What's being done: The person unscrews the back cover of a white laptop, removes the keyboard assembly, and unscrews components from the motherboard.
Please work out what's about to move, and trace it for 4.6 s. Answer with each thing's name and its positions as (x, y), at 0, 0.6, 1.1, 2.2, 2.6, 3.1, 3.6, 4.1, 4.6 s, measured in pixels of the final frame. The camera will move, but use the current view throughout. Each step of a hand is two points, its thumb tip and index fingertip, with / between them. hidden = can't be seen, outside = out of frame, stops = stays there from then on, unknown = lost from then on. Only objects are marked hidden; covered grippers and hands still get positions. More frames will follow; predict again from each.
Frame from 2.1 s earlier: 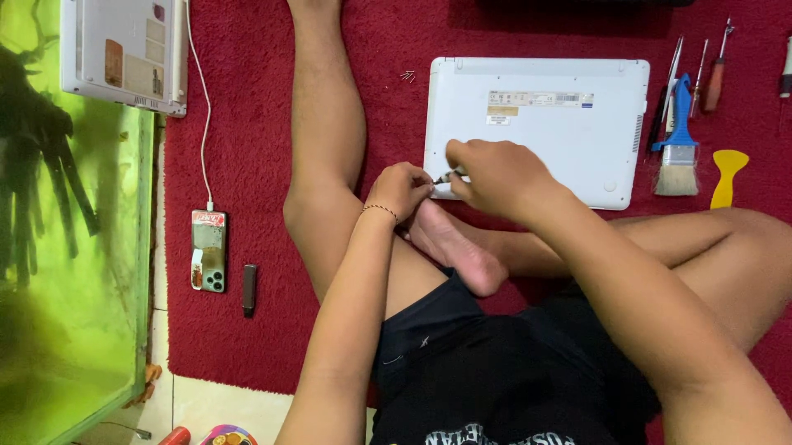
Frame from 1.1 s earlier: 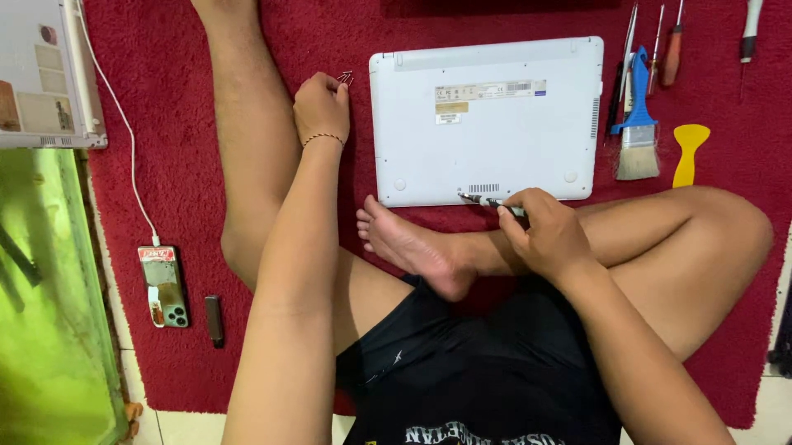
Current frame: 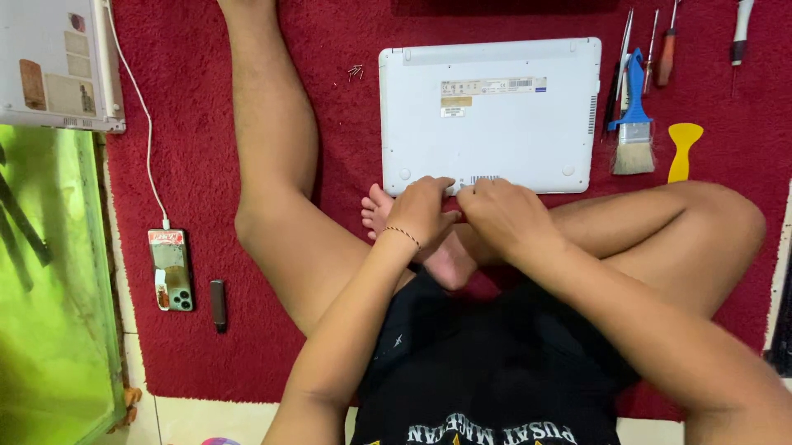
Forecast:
left hand: (457, 215)/(453, 185) (468, 179)/(466, 178) (491, 194)/(480, 175) (480, 185)/(471, 170) (477, 204)/(462, 180) (455, 195)/(456, 181) stops
right hand: (476, 206)/(477, 201) (472, 193)/(468, 171) (463, 194)/(463, 176) (477, 190)/(469, 165) (483, 189)/(475, 168) (477, 189)/(475, 179) (489, 193)/(487, 182) (486, 192)/(490, 185) (484, 192)/(492, 190)

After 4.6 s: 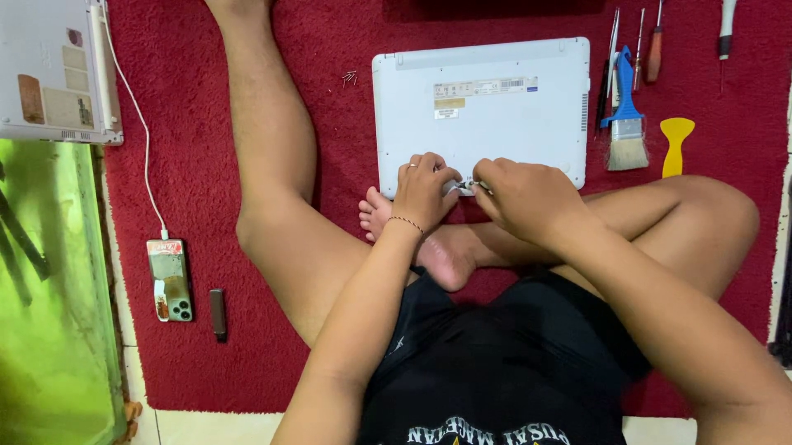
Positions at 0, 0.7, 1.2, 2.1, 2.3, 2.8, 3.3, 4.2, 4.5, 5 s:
black and white screwdriver: (476, 185) (557, 185) (547, 184) (520, 185) (518, 185) (520, 182) (526, 183) (520, 185) (522, 189) (533, 186)
left hand: (455, 194)/(456, 182) (467, 187)/(451, 183) (460, 186)/(452, 185) (458, 190)/(453, 188) (458, 184)/(451, 186) (421, 147)/(418, 144) (346, 88)/(343, 81) (459, 214)/(457, 197) (484, 210)/(485, 188) (488, 201)/(491, 185)
right hand: (481, 187)/(489, 185) (565, 185)/(575, 178) (550, 185)/(559, 179) (527, 198)/(539, 195) (530, 193)/(539, 196) (524, 185)/(535, 173) (523, 186)/(529, 158) (531, 178)/(533, 156) (535, 181)/(540, 165) (535, 195)/(535, 169)

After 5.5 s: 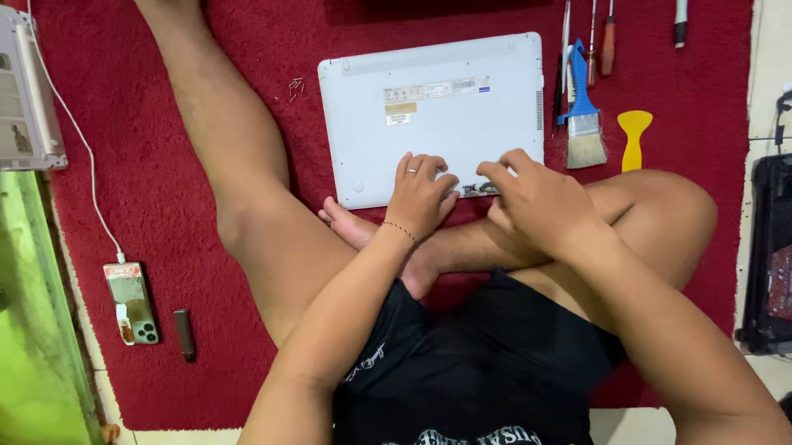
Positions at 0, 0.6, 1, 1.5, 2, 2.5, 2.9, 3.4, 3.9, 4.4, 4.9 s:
black and white screwdriver: (488, 188) (477, 183) (478, 187) (523, 175) (583, 180) (583, 176) (583, 176) (568, 180) stops
left hand: (454, 194)/(451, 184) (455, 193)/(454, 182) (455, 196)/(454, 184) (423, 165)/(429, 164) (293, 102)/(284, 106) (295, 102)/(292, 111) (301, 102)/(292, 110) (301, 99)/(297, 105) (304, 98)/(296, 101) (300, 85)/(299, 79) (490, 187)/(493, 171)
right hand: (496, 206)/(486, 170) (486, 197)/(491, 182) (487, 201)/(500, 191) (533, 184)/(542, 171) (592, 190)/(608, 181) (589, 187)/(605, 179) (591, 187)/(606, 180) (570, 184)/(602, 189) (572, 185)/(569, 161) (571, 178)/(588, 160) (566, 182)/(573, 150)

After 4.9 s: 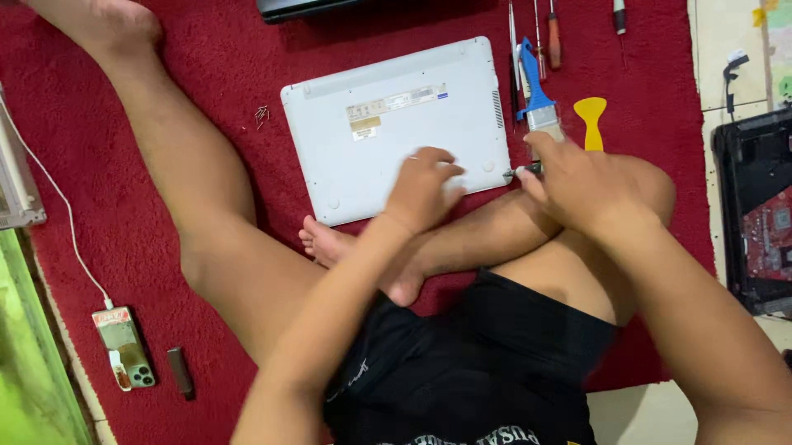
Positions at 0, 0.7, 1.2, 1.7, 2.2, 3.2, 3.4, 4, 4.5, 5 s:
white ASUS laptop: (398, 131) (398, 131) (398, 131) (398, 131) (398, 131) (398, 131) (402, 135) (400, 126) (478, 66) (457, 154)
black and white screwdriver: (527, 172) (528, 173) (525, 172) (540, 172) (609, 87) (607, 110) stops
left hand: (461, 190)/(461, 174) (495, 188)/(499, 171) (495, 187)/(498, 170) (503, 184)/(500, 179) (340, 143)/(339, 141) (297, 166)/(297, 175) (330, 193)/(315, 198) (292, 159)/(311, 168) (274, 143)/(266, 120) (281, 145)/(274, 128)
right hand: (528, 177)/(531, 146) (535, 186)/(523, 150) (536, 186)/(524, 147) (542, 176)/(557, 164) (604, 124)/(623, 114) (549, 130)/(554, 115) (465, 192)/(465, 154) (430, 175)/(400, 156) (501, 161)/(531, 133) (482, 180)/(513, 166)

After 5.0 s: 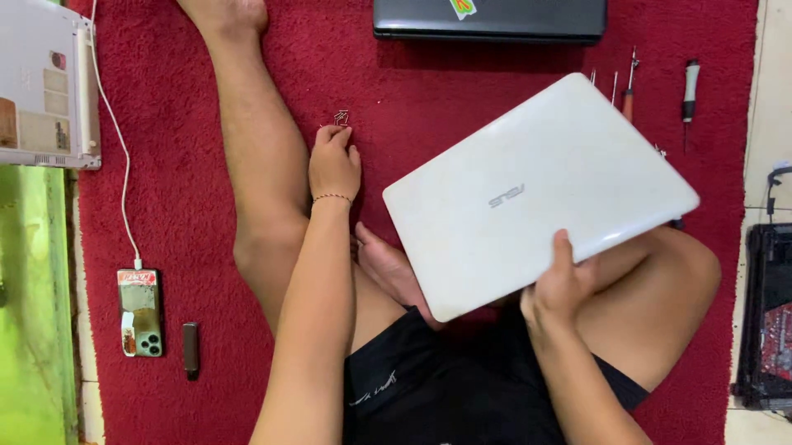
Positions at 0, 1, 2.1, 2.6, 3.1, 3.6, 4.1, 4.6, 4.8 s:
white ASUS laptop: (538, 195) (468, 165) (477, 167) (482, 159) (474, 118) (474, 127) (476, 124) (484, 175) (490, 204)
left hand: (352, 147)/(349, 130) (378, 195)/(368, 190) (379, 190)/(365, 189) (344, 127)/(352, 107) (357, 90)/(342, 44) (378, 189)/(367, 174) (376, 200)/(372, 175) (374, 235)/(373, 207) (364, 263)/(375, 245)
right hand: (556, 224)/(586, 218) (521, 215)/(531, 203) (541, 241)/(559, 182) (621, 124)/(647, 107) (620, 6)/outside (558, 160)/(563, 150) (570, 160)/(565, 149) (587, 207)/(580, 194) (604, 239)/(592, 224)

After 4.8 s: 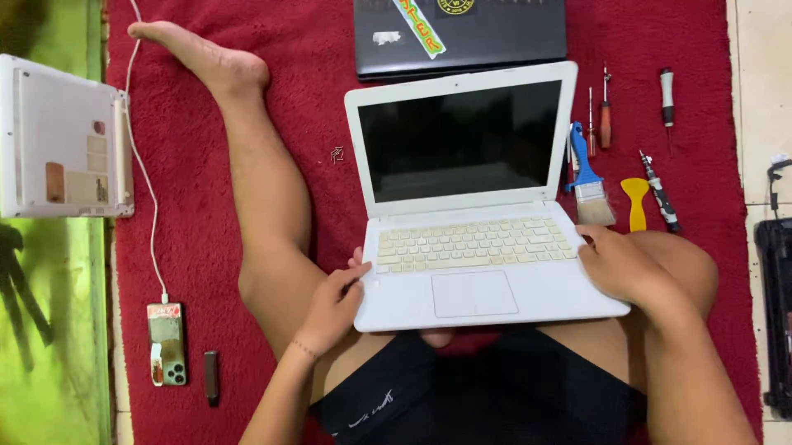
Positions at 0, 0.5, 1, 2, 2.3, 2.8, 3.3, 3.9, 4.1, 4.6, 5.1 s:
white ASUS laptop: (470, 220) (475, 199) (475, 180) (474, 186) (463, 191) (456, 190) (466, 188) (485, 182) (488, 181) (492, 178) (478, 180)
yellow plastic pry tool: (636, 201) (636, 201) (636, 201) (686, 156) (511, 210) (460, 210) (526, 205) (652, 196) (659, 196) (635, 196) (627, 185)
left hand: (359, 284)/(369, 266) (331, 247)/(346, 222) (359, 236)/(356, 227) (430, 245)/(424, 220) (432, 247)/(422, 217) (432, 245)/(420, 215) (446, 241)/(434, 208) (434, 236)/(437, 205) (436, 233)/(439, 203) (439, 239)/(441, 202) (438, 230)/(444, 194)
right hand: (587, 246)/(578, 233) (642, 203)/(599, 213) (607, 203)/(594, 186) (673, 167)/(687, 184) (527, 208)/(520, 203) (485, 205)/(483, 212) (548, 209)/(558, 208) (665, 204)/(668, 196) (663, 205)/(670, 201) (623, 198)/(611, 203) (633, 204)/(626, 197)

